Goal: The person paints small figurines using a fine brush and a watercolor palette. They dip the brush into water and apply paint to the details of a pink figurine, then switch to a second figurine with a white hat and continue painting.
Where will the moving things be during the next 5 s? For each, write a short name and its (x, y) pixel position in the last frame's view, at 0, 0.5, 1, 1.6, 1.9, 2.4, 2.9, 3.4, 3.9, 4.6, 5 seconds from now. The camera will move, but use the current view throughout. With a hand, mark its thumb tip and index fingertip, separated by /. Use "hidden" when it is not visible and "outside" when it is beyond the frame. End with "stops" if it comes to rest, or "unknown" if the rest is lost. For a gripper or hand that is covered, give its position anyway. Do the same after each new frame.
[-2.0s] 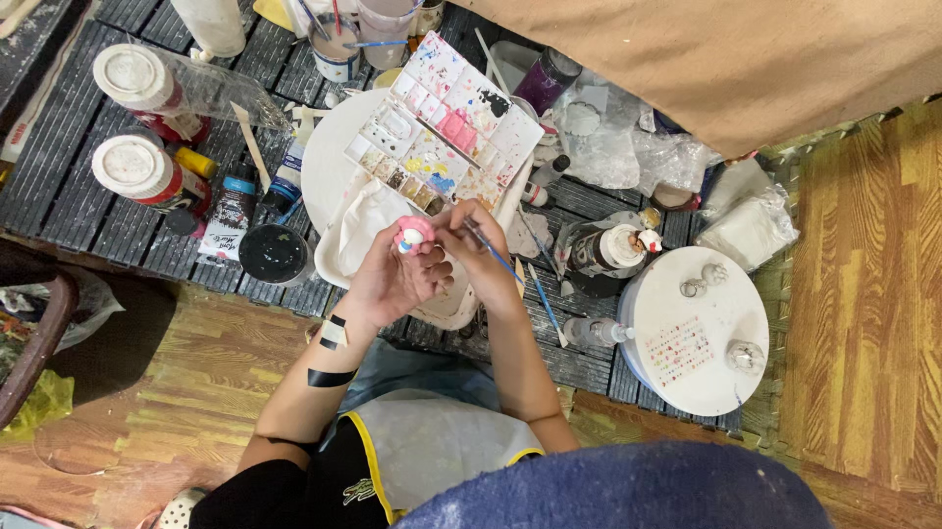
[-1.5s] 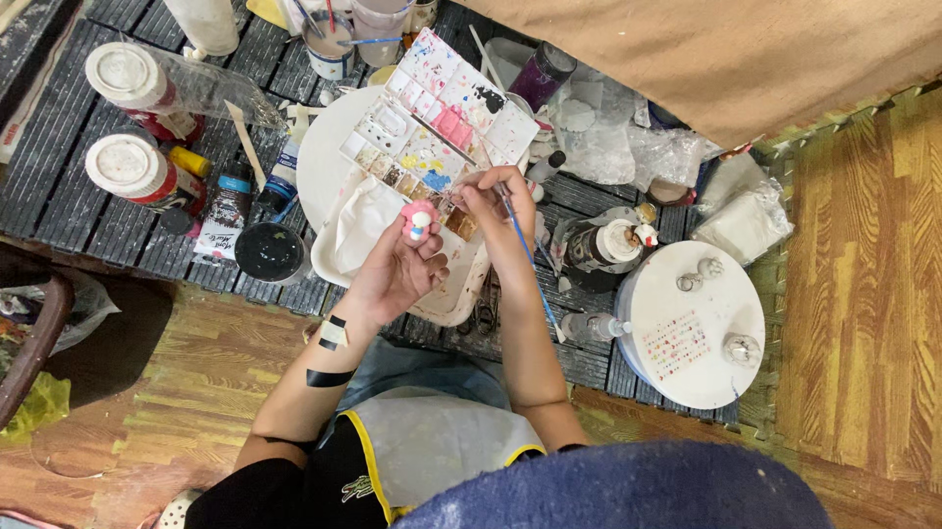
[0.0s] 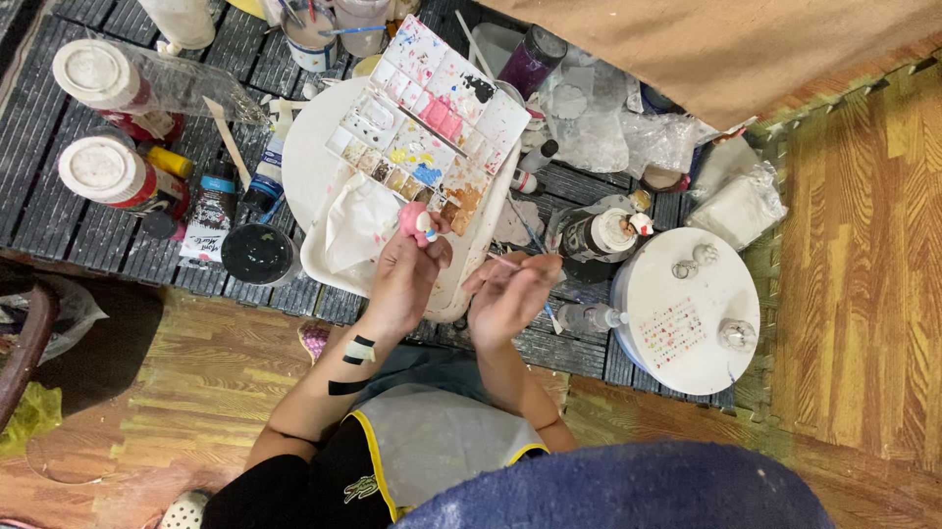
pink figurine: (418, 223) (424, 245) stops
blue fine paintbrush: (518, 269) (499, 300) (497, 303) (497, 303) (498, 303) (501, 299) (504, 297) stops
left hand: (404, 235)/(430, 217) (426, 260)/(444, 236) stops
right hand: (527, 271)/(524, 263) (473, 288)/(480, 286) (469, 289)/(475, 281) (465, 286)/(473, 280) (464, 286)/(473, 280) (466, 284)/(473, 278) (468, 281)/(473, 275) stops

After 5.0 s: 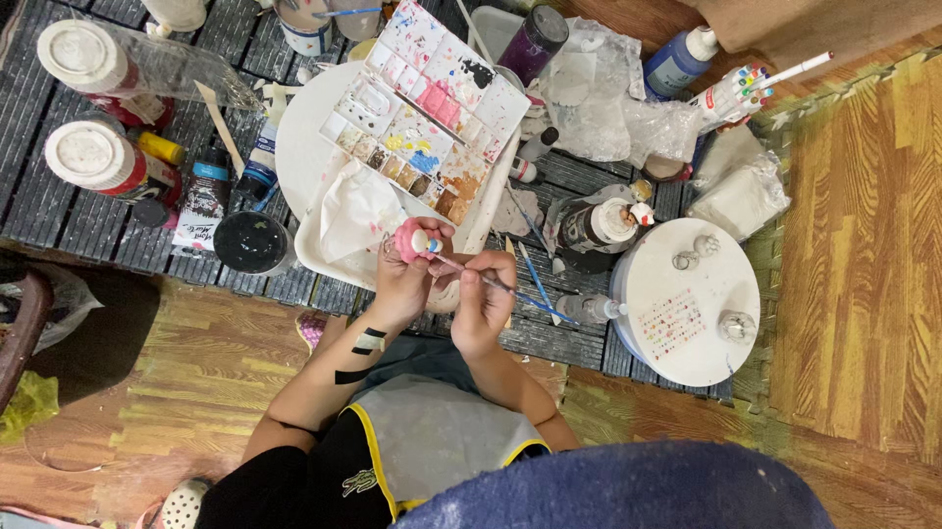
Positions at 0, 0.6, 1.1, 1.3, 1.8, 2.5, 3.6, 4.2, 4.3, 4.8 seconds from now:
pink figurine: (415, 240) (420, 238) (417, 239) (417, 241) (418, 244) (424, 253) (540, 303) (684, 323) (732, 322) (712, 300)
blue fine paintbrush: (503, 287) (504, 297) (530, 278) (533, 274) (528, 265) (501, 252) (666, 316) (815, 360) (824, 353) (795, 322)
figurine with white hat and red bow: (639, 215) (639, 215) (639, 215) (639, 215) (639, 215) (639, 215) (639, 215) (639, 215) (639, 215) (639, 236)
left hand: (420, 259)/(438, 229) (416, 250)/(443, 239) (393, 243)/(434, 251) (390, 240)/(432, 262) (407, 237)/(432, 248) (410, 246)/(431, 270) (534, 293)/(542, 317) (646, 295)/(657, 333) (641, 289)/(650, 320) (649, 267)/(683, 229)
right hand: (471, 274)/(473, 267) (482, 290)/(483, 280) (495, 274)/(490, 264) (495, 270)/(490, 262) (494, 263)/(487, 257) (460, 225)/(453, 215) (611, 278)/(647, 266) (744, 312)/(796, 309) (755, 304)/(806, 300) (738, 282)/(780, 276)

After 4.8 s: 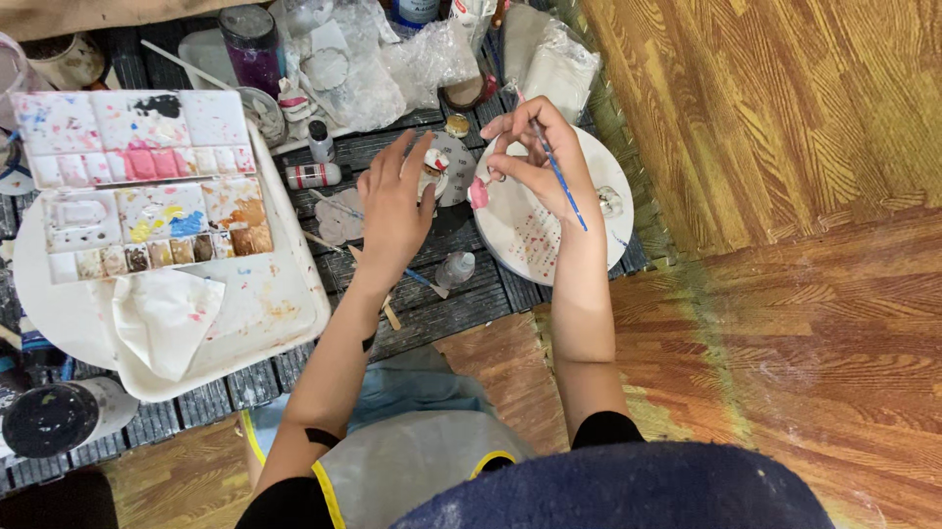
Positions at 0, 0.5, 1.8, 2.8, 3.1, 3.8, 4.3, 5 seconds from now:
pink figurine: (478, 193) (483, 184) (419, 168) (421, 160) stops
blue fine paintbrush: (556, 169) (556, 159) (484, 141) (488, 135) (496, 137) (517, 186) (496, 251) (239, 247)
figurine with white hat and red bow: (434, 160) (406, 159) (339, 194) (336, 202) (328, 205) (310, 233) (251, 281) (60, 334)
left hand: (429, 191)/(424, 140) (414, 177)/(401, 145) (345, 220)/(298, 161) (341, 228)/(305, 178) (339, 230)/(298, 185) (320, 254)/(281, 214) (257, 298)/(202, 271) (29, 373)/outside
right hand: (491, 162)/(517, 135) (492, 150)/(517, 125) (425, 125)/(449, 108) (432, 112)/(452, 100) (445, 117)/(463, 111) (496, 152)/(486, 144) (482, 212)/(458, 216) (199, 254)/(169, 239)

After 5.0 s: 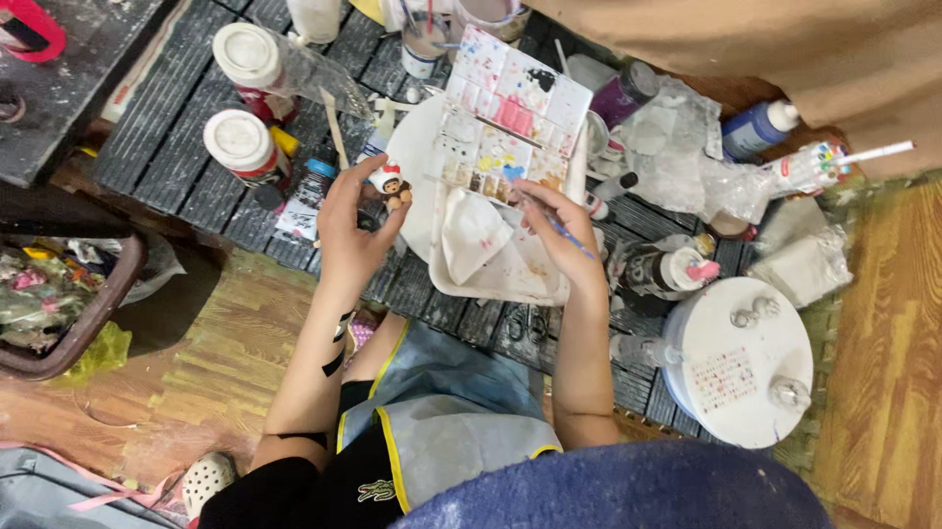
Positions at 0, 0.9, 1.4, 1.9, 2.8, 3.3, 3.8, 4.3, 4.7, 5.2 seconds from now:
blue fine paintbrush: (556, 225) (515, 30) hidden hidden (386, 9) stops
figurine with white hat and red bow: (391, 184) (377, 156) (368, 153) (358, 154) (363, 169) (372, 160) (361, 155) stops
red fine paintbrush: (430, 18) (430, 18) (430, 18) outside outside outside outside outside outside outside
left hand: (404, 204)/(381, 158) (397, 181)/(371, 133) (391, 175)/(357, 131) (376, 172)/(347, 136) (384, 189)/(353, 150) (391, 181)/(358, 139) (382, 177)/(347, 135) stops
right hand: (525, 207)/(518, 184) (490, 30)/(498, 27) (429, 21)/(425, 6) outside outside outside outside outside outside outside

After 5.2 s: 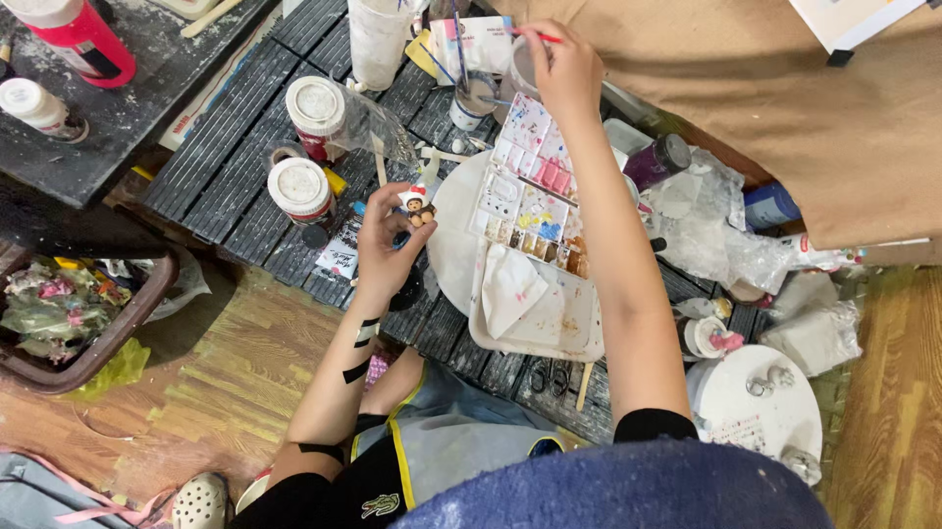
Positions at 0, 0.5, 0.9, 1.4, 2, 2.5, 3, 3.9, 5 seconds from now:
figurine with white hat and red bow: (417, 206) (420, 199) (422, 194) (429, 201) (430, 205) (430, 204) (431, 205) (429, 205) (567, 294)
red fine paintbrush: (536, 35) (614, 198) (642, 277) (632, 262) (602, 245) (599, 249) (612, 230) (599, 237) (648, 340)
left hand: (433, 226)/(407, 186) (438, 220)/(415, 185) (439, 217)/(418, 182) (446, 221)/(424, 186) (446, 224)/(425, 188) (447, 225)/(426, 189) (446, 225)/(427, 189) (445, 225)/(425, 189) (572, 320)/(568, 270)
right hand: (531, 35)/(529, 33) (608, 181)/(603, 173) (628, 263)/(631, 258) (611, 249)/(610, 246) (580, 236)/(582, 233) (579, 240)/(582, 235) (589, 224)/(588, 222) (573, 233)/(574, 228) (623, 306)/(622, 300)

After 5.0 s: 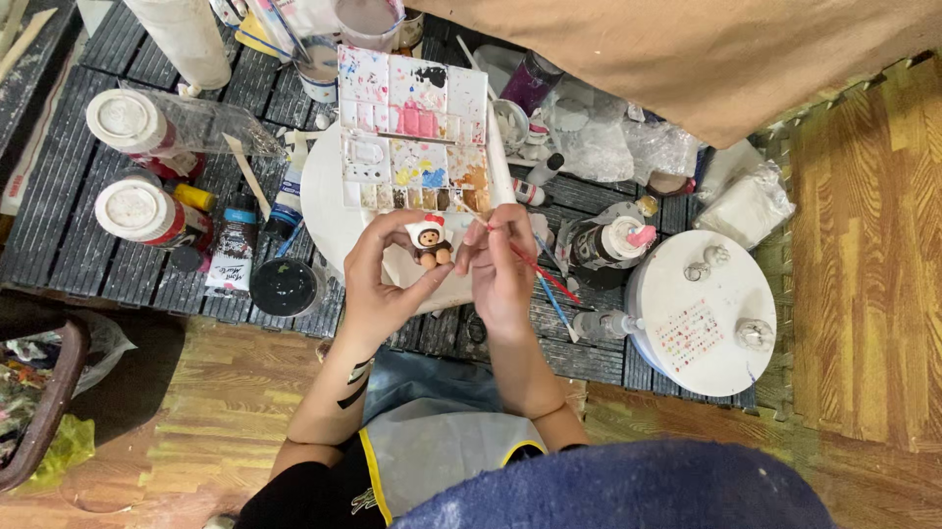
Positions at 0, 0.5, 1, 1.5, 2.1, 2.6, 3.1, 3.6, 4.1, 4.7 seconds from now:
figurine with white hat and red bow: (430, 241) (438, 253) (440, 256) (439, 256) (329, 230) (353, 226) (354, 226) (374, 233) (401, 249) (404, 255)
red fine paintbrush: (527, 260) (547, 252) (550, 261) (549, 260) (506, 134) (490, 137) (461, 163) (518, 186) (526, 237) (527, 250)
left hand: (447, 265)/(418, 215) (453, 272)/(426, 226) (454, 272)/(427, 227) (453, 273)/(429, 229) (356, 248)/(309, 208) (381, 248)/(337, 205) (380, 247)/(338, 204) (396, 255)/(358, 210) (416, 269)/(386, 222) (419, 274)/(390, 227)
right hand: (496, 234)/(496, 228) (513, 245)/(509, 242) (505, 251)/(505, 247) (507, 250)/(506, 246) (468, 137)/(464, 143) (453, 144)/(460, 138) (442, 165)/(440, 154) (483, 183)/(472, 184) (464, 235)/(468, 233) (458, 243)/(466, 239)

